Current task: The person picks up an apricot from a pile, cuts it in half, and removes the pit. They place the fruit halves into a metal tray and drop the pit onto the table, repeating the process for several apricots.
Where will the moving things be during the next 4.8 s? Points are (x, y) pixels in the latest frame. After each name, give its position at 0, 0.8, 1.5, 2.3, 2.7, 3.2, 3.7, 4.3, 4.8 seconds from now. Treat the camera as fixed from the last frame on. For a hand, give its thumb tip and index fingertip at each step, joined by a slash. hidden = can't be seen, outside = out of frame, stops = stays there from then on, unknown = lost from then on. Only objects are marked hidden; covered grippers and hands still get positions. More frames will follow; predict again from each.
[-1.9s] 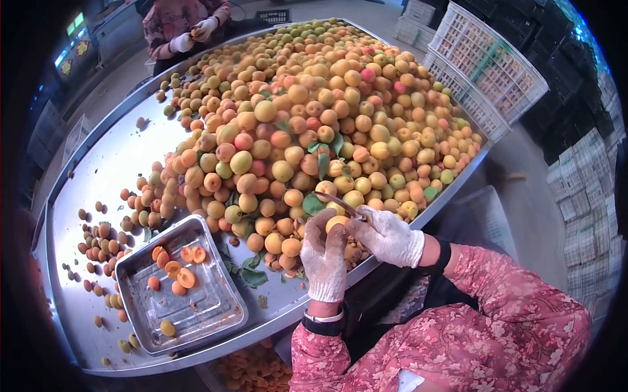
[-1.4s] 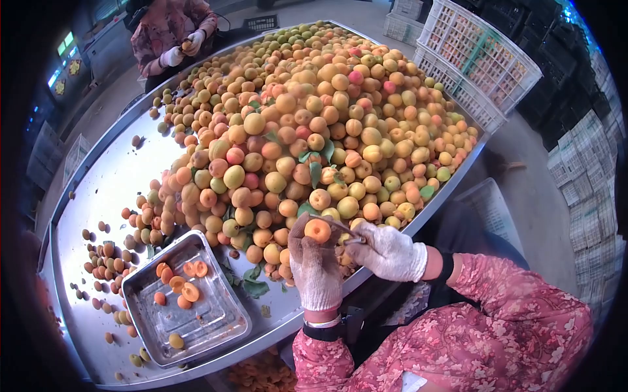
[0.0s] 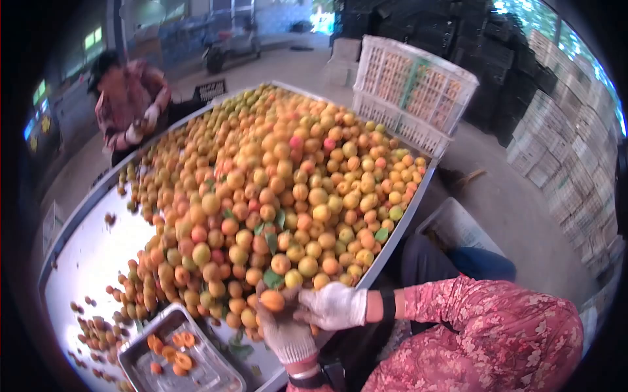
red-handled pitting knife: (297, 307) (298, 305) (293, 301) (306, 295) (294, 285) (301, 265) (268, 255) (287, 274) (290, 260)
orange apricot: (272, 301) (269, 303) (283, 300) (289, 289) (278, 275) (269, 274) (260, 273) (277, 295) (277, 304)
left hand: (255, 306)/(266, 283) (250, 306)/(270, 286) (291, 307)/(276, 284) (285, 296)/(281, 285) (285, 298)/(274, 282) (254, 306)/(250, 296) (256, 304)/(253, 292) (277, 296)/(272, 287) (257, 302)/(266, 287)
right hand: (301, 316)/(305, 303) (298, 319)/(305, 306) (306, 308)/(279, 282) (305, 306)/(289, 293) (297, 304)/(290, 291) (293, 280)/(292, 261) (263, 279)/(270, 269) (287, 299)/(281, 295) (277, 275)/(277, 271)

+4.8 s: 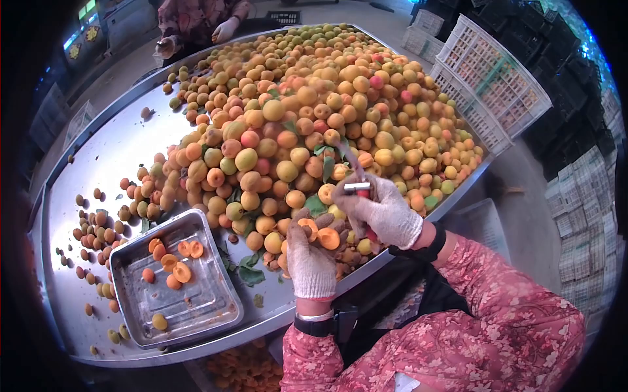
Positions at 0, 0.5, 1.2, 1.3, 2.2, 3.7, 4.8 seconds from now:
red-handled pitting knife: (359, 186) (360, 167) (370, 162) (373, 162) (445, 158) (368, 198) (350, 226)
orange apricot: (318, 234) (330, 236) (337, 237) (336, 241) (184, 259) stops
yellow apricot: hidden hidden hidden hidden hidden (319, 227) (334, 236)
left hand: (298, 225)/(311, 212) (334, 232)/(325, 213) (343, 230)/(332, 213) (339, 227)/(333, 214) (221, 249)/(249, 216) (299, 224)/(315, 205) (326, 231)/(332, 223)
right hand: (340, 199)/(338, 195) (330, 174)/(325, 160) (350, 155)/(351, 166) (355, 152)/(356, 163) (428, 157)/(429, 157) (368, 213)/(360, 217) (349, 237)/(351, 242)

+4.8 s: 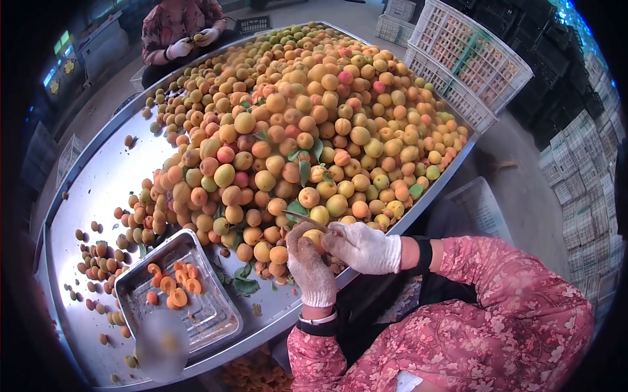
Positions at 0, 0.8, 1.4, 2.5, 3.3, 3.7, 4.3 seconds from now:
red-handled pitting knife: (327, 229) (326, 246) (325, 251) (321, 244) (323, 245) (320, 244) (327, 240)
yellow apricot: (313, 240) (297, 241) (296, 240) (293, 234) (298, 238) (300, 241) (303, 238)
left hand: (303, 237)/(312, 228) (272, 245)/(293, 219) (274, 243)/(300, 221) (268, 240)/(293, 216) (272, 237)/(304, 219) (284, 236)/(301, 223) (310, 232)/(307, 220)
right hand: (325, 241)/(331, 244) (330, 263)/(331, 258) (322, 263)/(327, 256) (317, 259)/(327, 248) (319, 259)/(329, 251) (319, 254)/(333, 267) (328, 254)/(334, 249)

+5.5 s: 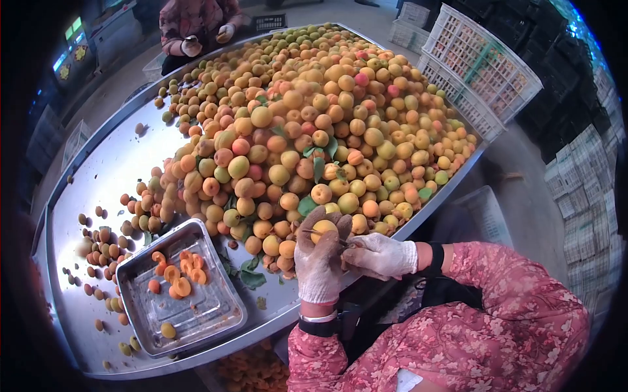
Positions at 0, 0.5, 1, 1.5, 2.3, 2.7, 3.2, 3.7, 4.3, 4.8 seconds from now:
red-handled pitting knife: (343, 242) (354, 236) (347, 236) (352, 226) (376, 176) (379, 156) (370, 184) (383, 151) (382, 155) (388, 150)
yellow apricot: (324, 232) (331, 228) (328, 229) (334, 229) (333, 232) (334, 230) (332, 231) (341, 232) (345, 231) (337, 238)
left hand: (332, 231)/(321, 211) (340, 233)/(327, 207) (335, 230)/(324, 208) (339, 238)/(330, 210) (329, 228)/(331, 213) (330, 226)/(326, 207) (338, 229)/(325, 218) (352, 234)/(337, 214) (358, 236)/(342, 214) (321, 227)/(336, 216)
right hand: (346, 257)/(354, 267) (355, 249)/(341, 209) (351, 247)/(339, 211) (353, 243)/(336, 209) (358, 192)/(359, 193) (345, 168)/(348, 157) (336, 190)/(342, 179) (365, 150)/(363, 159) (364, 154)/(358, 163) (377, 150)/(368, 164)

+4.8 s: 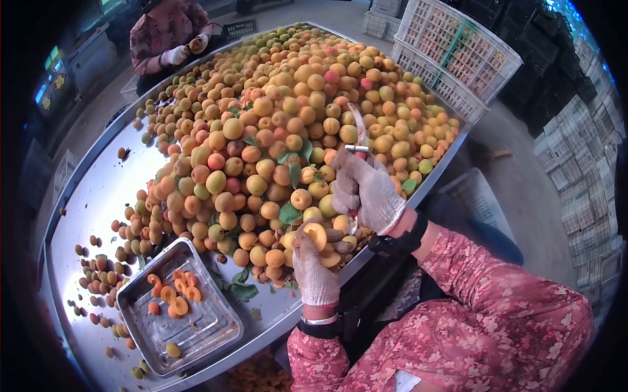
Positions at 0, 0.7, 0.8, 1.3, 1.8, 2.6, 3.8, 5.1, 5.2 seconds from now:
red-handled pitting knife: (358, 149) (377, 158) (369, 152) (339, 149) (311, 217) (312, 226) (329, 230) (319, 250) (318, 249)
yellow apricot: (320, 243) (185, 285) stops
small reddish-orange apricot: (332, 157) (332, 157) (332, 157) (332, 159) (298, 229) (300, 236) (300, 239) (294, 239) (294, 240)
left hand: (300, 235)/(316, 222) (189, 295)/(203, 247) (192, 290)/(208, 243) (267, 236)/(269, 220) (289, 229)/(297, 216) (285, 237)/(297, 222) (281, 242)/(291, 223) (275, 244)/(295, 223) (274, 244)/(296, 222)
right hand: (346, 151)/(339, 166) (363, 170)/(368, 167) (357, 169)/(364, 165) (333, 168)/(339, 158) (313, 240)/(303, 221) (319, 243)/(313, 229) (330, 240)/(335, 253) (317, 263)/(323, 249) (316, 264)/(319, 247)

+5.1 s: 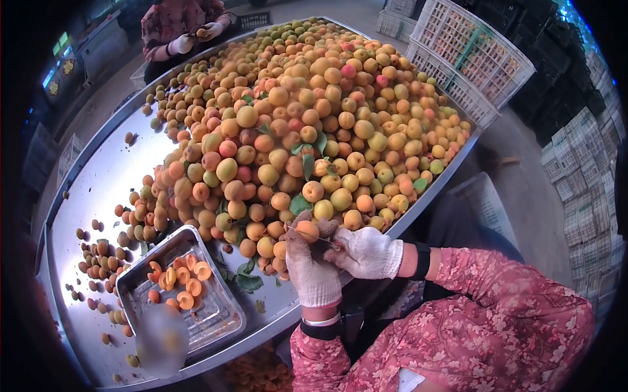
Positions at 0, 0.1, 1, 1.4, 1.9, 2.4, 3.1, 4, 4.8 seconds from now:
red-handled pitting knife: (331, 243) (330, 243) (328, 241) (324, 240) (326, 232) (345, 208) (343, 206) (362, 159) (393, 143)
small reddish-orange apricot: (306, 231) (306, 231) (305, 230) (301, 233) (306, 231) (324, 222) (322, 225) (338, 232) hidden
left hand: (287, 235)/(307, 215) (286, 235)/(309, 214) (287, 233)/(308, 216) (278, 233)/(306, 214) (300, 232)/(310, 218) (321, 235)/(323, 206) (311, 222)/(306, 206) (344, 233)/(334, 216) (331, 225)/(336, 218)
right hand: (328, 257)/(334, 243) (327, 258)/(331, 240) (326, 255)/(335, 241) (324, 254)/(328, 237) (333, 252)/(341, 258) (335, 234)/(334, 202) (333, 231)/(336, 210) (332, 173)/(333, 172) (371, 150)/(371, 155)

